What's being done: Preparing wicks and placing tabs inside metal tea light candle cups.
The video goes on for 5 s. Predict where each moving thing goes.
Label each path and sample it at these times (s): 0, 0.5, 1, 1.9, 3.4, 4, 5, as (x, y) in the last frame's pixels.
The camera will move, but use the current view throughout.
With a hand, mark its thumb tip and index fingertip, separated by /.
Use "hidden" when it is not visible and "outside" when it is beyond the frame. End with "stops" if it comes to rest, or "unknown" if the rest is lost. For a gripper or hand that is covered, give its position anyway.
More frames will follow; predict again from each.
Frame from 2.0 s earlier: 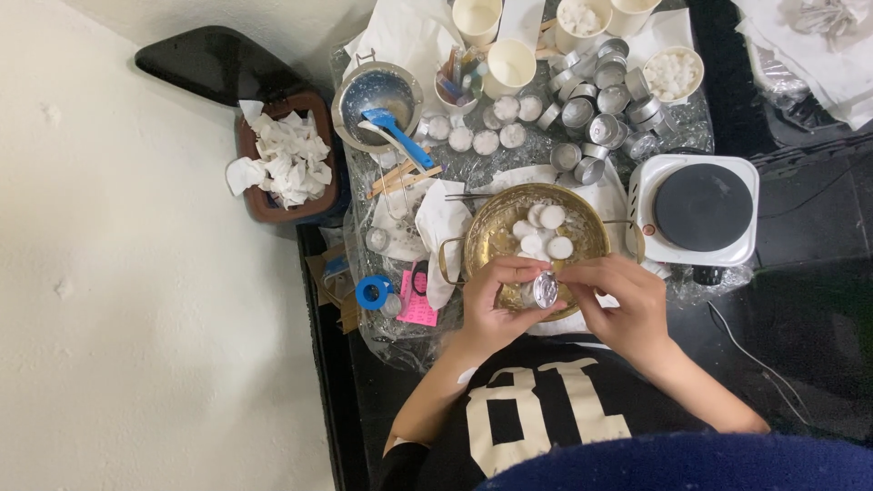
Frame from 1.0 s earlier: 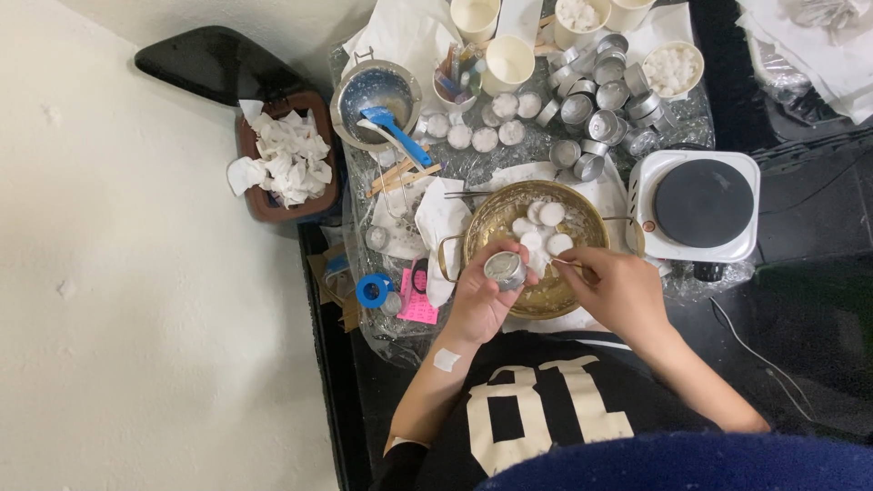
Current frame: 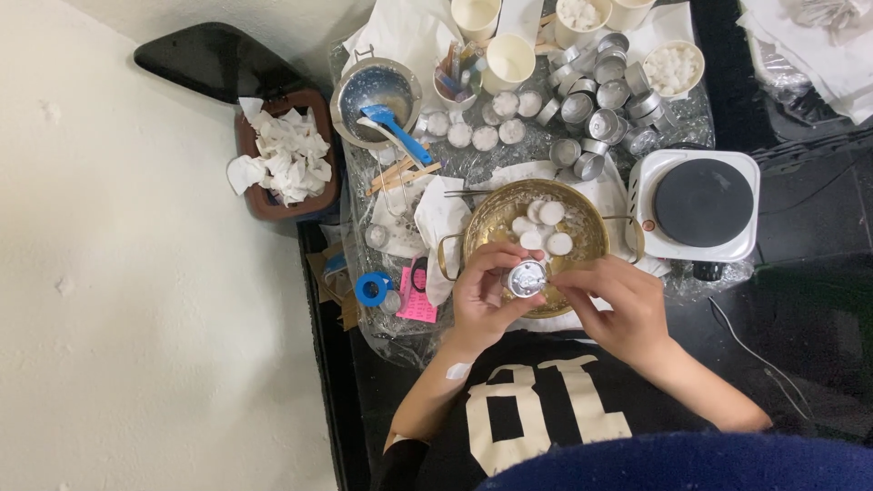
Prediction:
metal tea light cup with wax: (527, 278) (528, 276) (535, 288) (519, 265) (512, 250) (507, 258) (518, 272)
thin metal pick tool: (550, 282) (556, 281) (553, 270) (549, 250) (556, 254) (546, 257) (535, 273)
left hand: (542, 303)/(519, 262) (534, 300)/(525, 250) (546, 315)/(545, 261) (530, 292)/(507, 246) (523, 269)/(504, 233) (528, 269)/(509, 246) (536, 282)/(527, 258)
right hand: (562, 287)/(563, 280) (570, 282)/(573, 276) (572, 282)/(571, 274) (577, 263)/(563, 247) (565, 261)/(560, 256) (558, 267)/(552, 251) (550, 276)/(546, 273)

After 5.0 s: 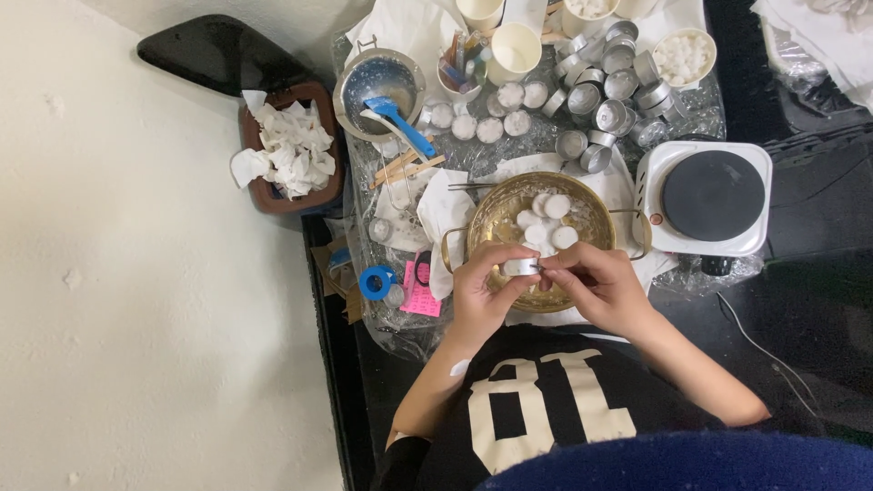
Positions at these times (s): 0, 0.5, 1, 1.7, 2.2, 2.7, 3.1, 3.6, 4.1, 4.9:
metal tea light cup with wax: (520, 266) (520, 266) (517, 263) (522, 266) (523, 267) (524, 271) (526, 280) (535, 294) (527, 283) (522, 270)
thin metal pick tool: (537, 267) (544, 271) (558, 251) (547, 274) (542, 281) (541, 284) (544, 288) (547, 294) (551, 300) (560, 243)
left hand: (538, 276)/(529, 252) (538, 278)/(529, 252) (519, 282)/(520, 254) (528, 288)/(526, 242) (538, 290)/(528, 248) (539, 289)/(532, 254) (541, 299)/(535, 268) (545, 313)/(541, 283) (544, 311)/(530, 257) (530, 298)/(527, 244)
right hand: (553, 271)/(549, 267) (557, 278)/(551, 275) (553, 255)/(573, 261) (563, 277)/(563, 265) (554, 284)/(548, 271) (555, 288)/(546, 277) (559, 291)/(551, 281) (564, 298)/(554, 295) (568, 303)/(559, 295) (570, 253)/(553, 225)

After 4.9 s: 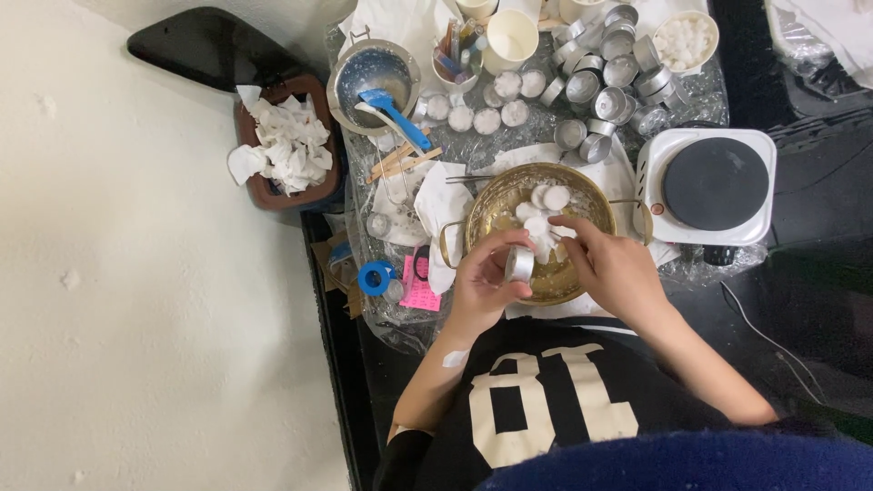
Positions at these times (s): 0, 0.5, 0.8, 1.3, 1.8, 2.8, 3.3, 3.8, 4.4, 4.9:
metal tea light cup with wax: (518, 265) (515, 260) (516, 263) (527, 270) (524, 266) (520, 266) (516, 268) (515, 271) (501, 242) (507, 244)
thin metal pick tool: (558, 236) (555, 249) (553, 257) (550, 271) hidden hidden hidden hidden (556, 257) (551, 262)
left hand: (528, 293)/(524, 237) (534, 287)/(520, 239) (540, 288)/(522, 241) (547, 300)/(535, 249) (542, 296)/(531, 243) (542, 292)/(524, 244) (539, 292)/(519, 245) (538, 296)/(520, 248) (499, 257)/(501, 214) (507, 264)/(500, 222)
right hand: (568, 245)/(551, 217) (554, 281)/(551, 271) (549, 284)/(544, 266) (561, 273)/(556, 265) (555, 286)/(549, 278) (554, 280)/(548, 273) (550, 280)/(544, 272) (549, 278)/(544, 271) (568, 262)/(571, 252) (553, 255)/(564, 248)

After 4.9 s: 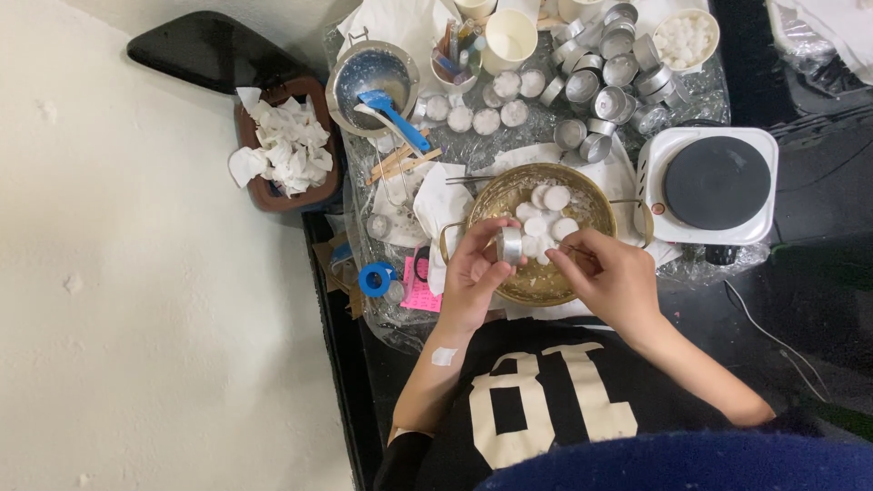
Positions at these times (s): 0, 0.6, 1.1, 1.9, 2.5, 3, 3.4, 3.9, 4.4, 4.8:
metal tea light cup with wax: (509, 245) (528, 257) (528, 259) (507, 253) (527, 262) (531, 261) (527, 256) (531, 255) (536, 259) (536, 262)
thin metal pick tool: (553, 263) (546, 270) (548, 259) (551, 243) (545, 247) (544, 250) (549, 265) (548, 255) (546, 246) (543, 262)
left hand: (509, 266)/(502, 223) (533, 278)/(522, 233) (533, 280)/(526, 239) (495, 263)/(506, 226) (521, 279)/(524, 237) (529, 281)/(531, 236) (527, 280)/(527, 235) (530, 278)/(530, 235) (536, 285)/(529, 243) (535, 286)/(529, 242)
right hand: (555, 256)/(566, 249) (556, 271)/(557, 266) (558, 271)/(557, 264) (562, 250)/(546, 226) (561, 250)/(556, 241) (560, 255)/(556, 248) (565, 271)/(561, 266) (563, 268)/(558, 261) (561, 251)/(560, 242) (558, 265)/(554, 258)

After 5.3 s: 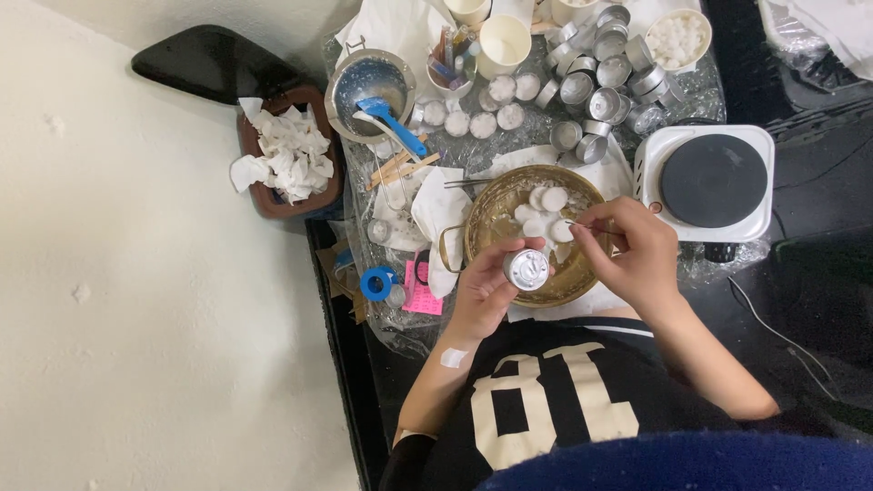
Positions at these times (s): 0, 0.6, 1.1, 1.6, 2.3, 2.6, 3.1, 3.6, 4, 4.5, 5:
metal tea light cup with wax: (527, 269) (521, 275) (526, 275) (440, 249) (408, 247) (434, 250) (481, 255) (534, 260) (594, 233) (667, 199) (741, 165)
thin metal pick tool: (587, 226) (554, 221) (561, 215) (526, 230) (465, 180) hidden hidden hidden hidden hidden hidden
white paper tissue: (439, 214) (439, 214) (439, 214) (439, 214) (428, 198) (476, 238) (511, 234) (524, 217) (530, 204) (619, 217) outside
left hand: (516, 286)/(521, 241) (515, 289)/(517, 241) (520, 295)/(516, 253) (453, 261)/(428, 234) (423, 257)/(393, 232) (485, 262)/(469, 224) (525, 275)/(512, 235) (546, 277)/(532, 234) (549, 266)/(541, 233) (588, 229)/(578, 172) (736, 195)/(741, 127)
right hand: (577, 227)/(587, 221) (557, 234)/(556, 220) (561, 228)/(568, 221) (512, 234)/(507, 203) (470, 197)/(477, 192) (504, 259)/(480, 247) (521, 238)/(516, 233) (548, 229)/(550, 240) (547, 240)/(550, 241) (659, 255)/(651, 255) outside

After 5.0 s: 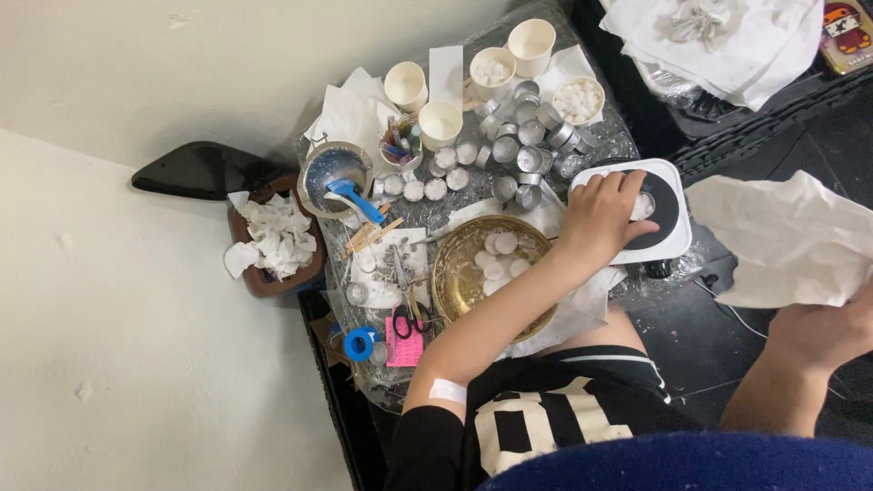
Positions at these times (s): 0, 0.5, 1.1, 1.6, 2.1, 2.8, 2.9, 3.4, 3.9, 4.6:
thin metal pick tool: hidden hidden hidden (543, 296) (537, 307) (515, 300) (512, 299) (496, 293) (499, 304) (501, 307)
white paper tissue: (783, 240) (701, 228) (555, 283) (514, 309) (520, 310) (467, 312) (462, 322) (480, 339) (485, 348) (483, 348)
metal tea light cup with wax: (446, 158) (446, 158) (457, 169) (508, 279) (500, 292) (454, 283) (450, 284) (479, 287) (487, 292) (483, 297)
left hand: (653, 230)/(639, 175) (461, 185)/(437, 172) (472, 171)/(448, 161) (506, 300)/(498, 258) (486, 292)/(486, 266) (431, 301)/(458, 263) (424, 300)/(452, 265) (463, 295)/(482, 271) (477, 301)/(487, 270) (499, 315)/(485, 279)
right hand: (826, 244)/(848, 229) (757, 235)/(754, 248) (578, 277)/(584, 267) (509, 308)/(511, 253) (508, 311)/(502, 270) (487, 322)/(489, 310) (481, 344)/(476, 326) (508, 304)/(501, 295) (513, 307)/(505, 301) (517, 310)/(510, 300)

